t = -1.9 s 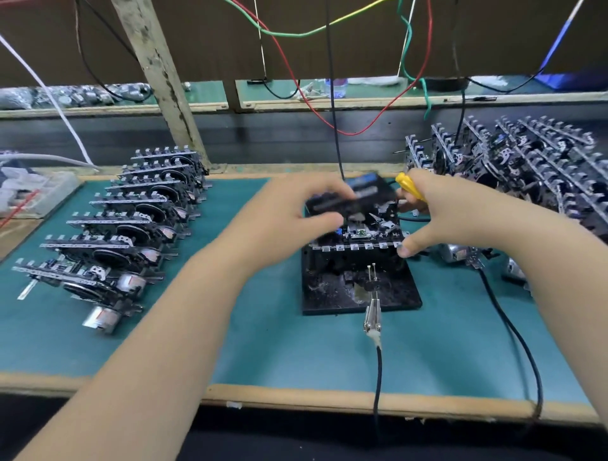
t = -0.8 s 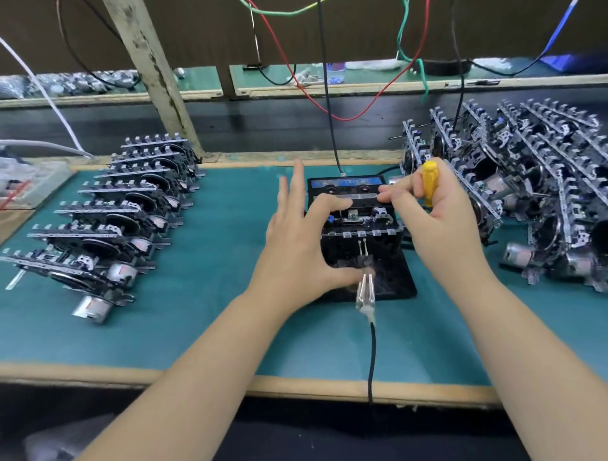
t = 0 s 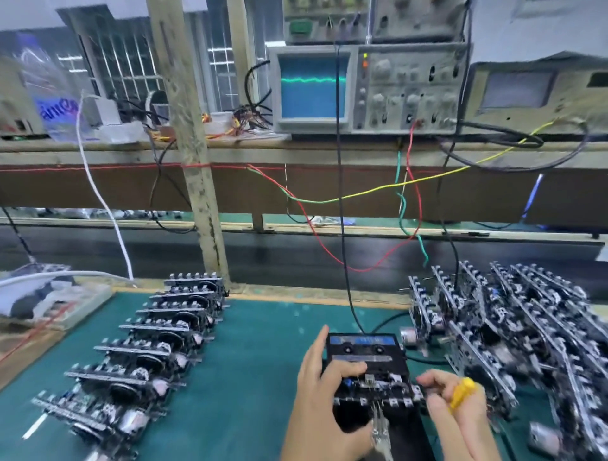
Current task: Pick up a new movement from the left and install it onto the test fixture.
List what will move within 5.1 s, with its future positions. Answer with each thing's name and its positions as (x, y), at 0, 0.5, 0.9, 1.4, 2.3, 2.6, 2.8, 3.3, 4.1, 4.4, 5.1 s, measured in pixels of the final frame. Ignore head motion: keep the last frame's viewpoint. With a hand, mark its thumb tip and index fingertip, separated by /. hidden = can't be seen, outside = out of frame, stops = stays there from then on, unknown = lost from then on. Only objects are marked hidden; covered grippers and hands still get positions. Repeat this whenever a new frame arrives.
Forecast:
yellow-handled screwdriver: (461, 394) (424, 314) (400, 317) (396, 316) (401, 317) (400, 315) (390, 313) (376, 305) (383, 315) (384, 321) (422, 385)
left hand: (387, 423)/(372, 371) (378, 422)/(365, 370) (375, 421)/(364, 369) (378, 422)/(367, 370) (379, 421)/(368, 371) (378, 420)/(367, 371) (378, 420)/(366, 371) (380, 421)/(367, 373) (386, 426)/(370, 371) (387, 430)/(368, 371) (392, 443)/(372, 373)
right hand: (422, 397)/(413, 394) (397, 330)/(413, 321) (379, 335)/(390, 325) (377, 333)/(389, 325) (379, 330)/(400, 326) (378, 328)/(400, 325) (366, 331)/(376, 299) (363, 318)/(359, 281) (359, 319)/(357, 297) (363, 334)/(369, 323) (404, 406)/(390, 357)

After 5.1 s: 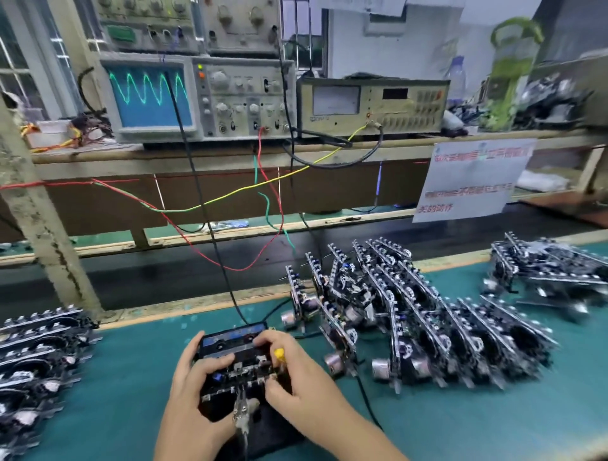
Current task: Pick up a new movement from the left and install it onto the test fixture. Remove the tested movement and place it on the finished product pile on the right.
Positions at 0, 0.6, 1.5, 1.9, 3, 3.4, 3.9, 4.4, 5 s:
black cassette tape with blue label: (235, 345) (237, 349) (235, 322) (156, 405) (143, 422) stops
yellow-handled screwdriver: (280, 357) (281, 356) (278, 365) (252, 356) (468, 261) (290, 314) outside (51, 454) (247, 327)
cassette deck movement: (239, 375) (239, 375) (238, 372) (231, 369) (456, 285) (441, 280) stops
cassette deck movement: outside outside outside outside outside outside outside (21, 459) (232, 363)
metal test probe with black cable: (241, 412) (241, 410) outside stops
left hand: (261, 416)/(240, 361) (258, 411)/(241, 362) (245, 333)/(224, 319) (173, 397)/(158, 415) (431, 235)/(439, 259) (300, 317)/(306, 303) outside outside (203, 406)/(195, 315)
right hand: (266, 380)/(252, 342) (263, 384)/(255, 347) (266, 396)/(271, 365) (258, 371)/(257, 354) (460, 281)/(472, 271) (275, 340)/(264, 321) outside outside (239, 398)/(244, 342)

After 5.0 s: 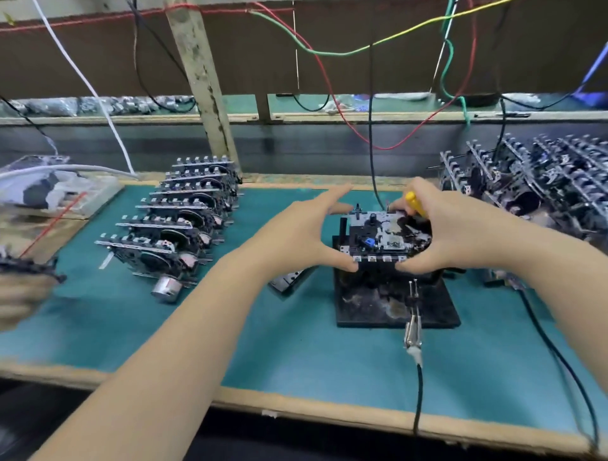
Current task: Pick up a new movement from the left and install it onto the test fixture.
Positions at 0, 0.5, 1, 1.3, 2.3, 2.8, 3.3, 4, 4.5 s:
black cassette tape with blue label: (290, 278) (290, 278) (290, 278) (300, 261) (411, 220) (405, 223) (400, 221) (402, 215) (401, 215)
yellow-handled screwdriver: (416, 203) (442, 202) (451, 204) (449, 206) (472, 221) (475, 228) (474, 236) (478, 244) (503, 247)
cassette deck movement: (380, 240) (391, 238) (397, 240) (396, 241) (407, 248) stops
metal test probe with black cable: (413, 333) (413, 333) (413, 333) (413, 333) (413, 333) (413, 333) (405, 281) (407, 289) (408, 283)
left hand: (356, 269)/(349, 182) (357, 268)/(351, 193) (361, 272)/(352, 198) (313, 286)/(306, 229) (379, 257)/(403, 223) (404, 312)/(400, 234) (398, 289)/(400, 238) (411, 289)/(401, 236) (410, 285)/(403, 232)
right hand: (394, 273)/(407, 219) (427, 275)/(428, 216) (435, 273)/(445, 218) (436, 270)/(448, 220) (450, 244)/(464, 232) (450, 246)/(468, 237) (445, 252)/(463, 241) (438, 255)/(451, 244) (470, 250)/(472, 239)

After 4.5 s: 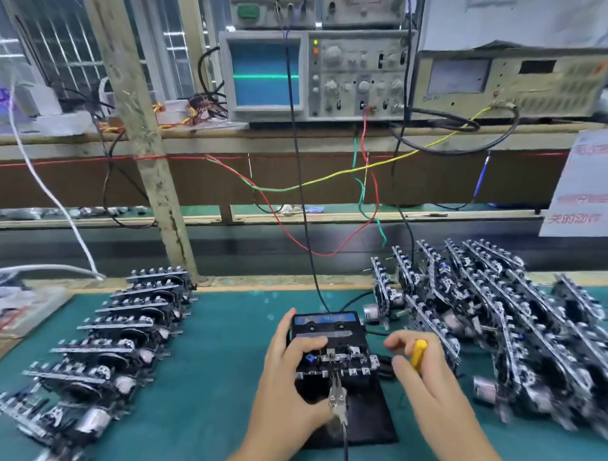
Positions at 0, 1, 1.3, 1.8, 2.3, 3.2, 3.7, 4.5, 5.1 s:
yellow-handled screwdriver: (417, 355) (397, 358) (397, 359) (399, 362) (395, 363) (378, 314) (381, 323) (385, 328) (406, 344)
metal test probe with black cable: (338, 399) (339, 398) (339, 397) (339, 397) (339, 395) (345, 459) (345, 459) (340, 401) (341, 403)
left hand: (343, 399)/(332, 345) (337, 396)/(328, 347) (337, 397)/(329, 347) (339, 395)/(329, 346) (338, 395)/(329, 347) (297, 387)/(300, 302) (300, 393)/(311, 315) (342, 397)/(335, 352) (331, 361)/(309, 309)
right hand: (393, 358)/(391, 348) (364, 373)/(374, 357) (367, 380)/(378, 359) (362, 370)/(367, 357) (362, 368)/(368, 359) (366, 375)/(375, 325) (365, 385)/(379, 335) (367, 365)/(378, 337) (382, 353)/(398, 351)

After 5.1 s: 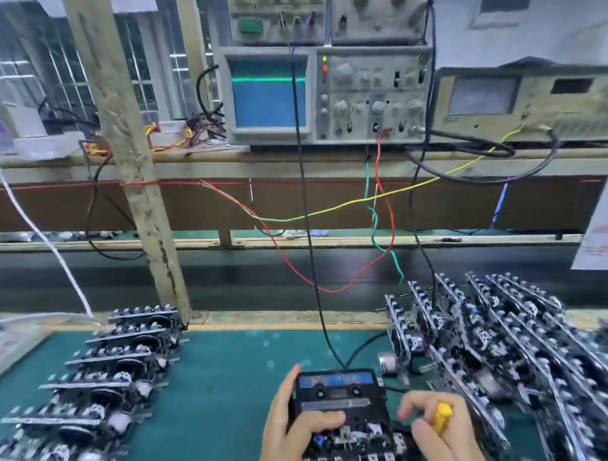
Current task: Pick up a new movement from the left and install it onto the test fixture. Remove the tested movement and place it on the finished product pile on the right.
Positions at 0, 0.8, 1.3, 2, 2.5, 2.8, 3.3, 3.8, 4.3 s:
black cassette tape with blue label: (339, 396) (334, 394) (336, 397) (342, 403) (344, 406) (350, 411) (347, 409) (343, 412) (352, 393)
yellow-handled screwdriver: (441, 419) (386, 377) (401, 398) (404, 428) (401, 428) (403, 430) (403, 430) (405, 423) (415, 421)
left hand: (347, 441)/(317, 364) outside/(346, 420) outside/(322, 403) outside/(350, 426) outside/(353, 428) outside/(355, 428) outside/(354, 429) outside/(353, 430) (359, 397)/(346, 362)
right hand: (410, 429)/(431, 430) (356, 385)/(371, 382) (381, 401)/(363, 401) outside/(368, 407) outside/(371, 412) outside/(372, 412) outside/(371, 411) (370, 457)/(371, 411) outside/(394, 392)

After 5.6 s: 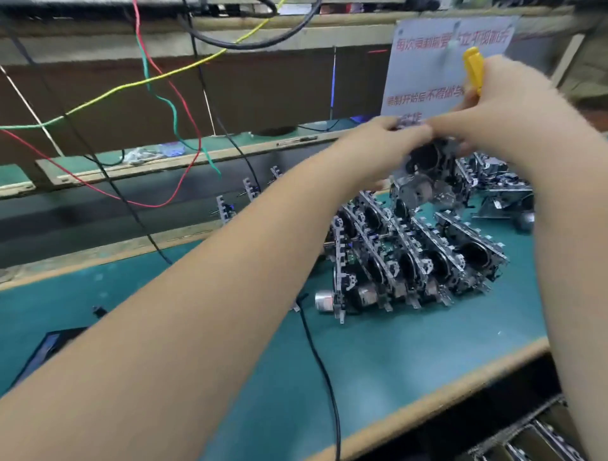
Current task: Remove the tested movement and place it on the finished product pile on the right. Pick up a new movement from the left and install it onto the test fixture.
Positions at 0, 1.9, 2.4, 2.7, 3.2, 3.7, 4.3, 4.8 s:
yellow-handled screwdriver: (474, 70) outside outside outside (127, 271) (149, 270) (177, 255) (193, 256)
cassette deck movement: hidden outside outside outside (102, 333) (129, 325) (138, 321) (144, 320)
left hand: (424, 131)/(410, 134) outside unknown
right hand: (420, 126)/(452, 104) outside outside outside (157, 345)/(143, 293) (164, 359)/(160, 289) (197, 337)/(190, 274) (199, 339)/(188, 267)

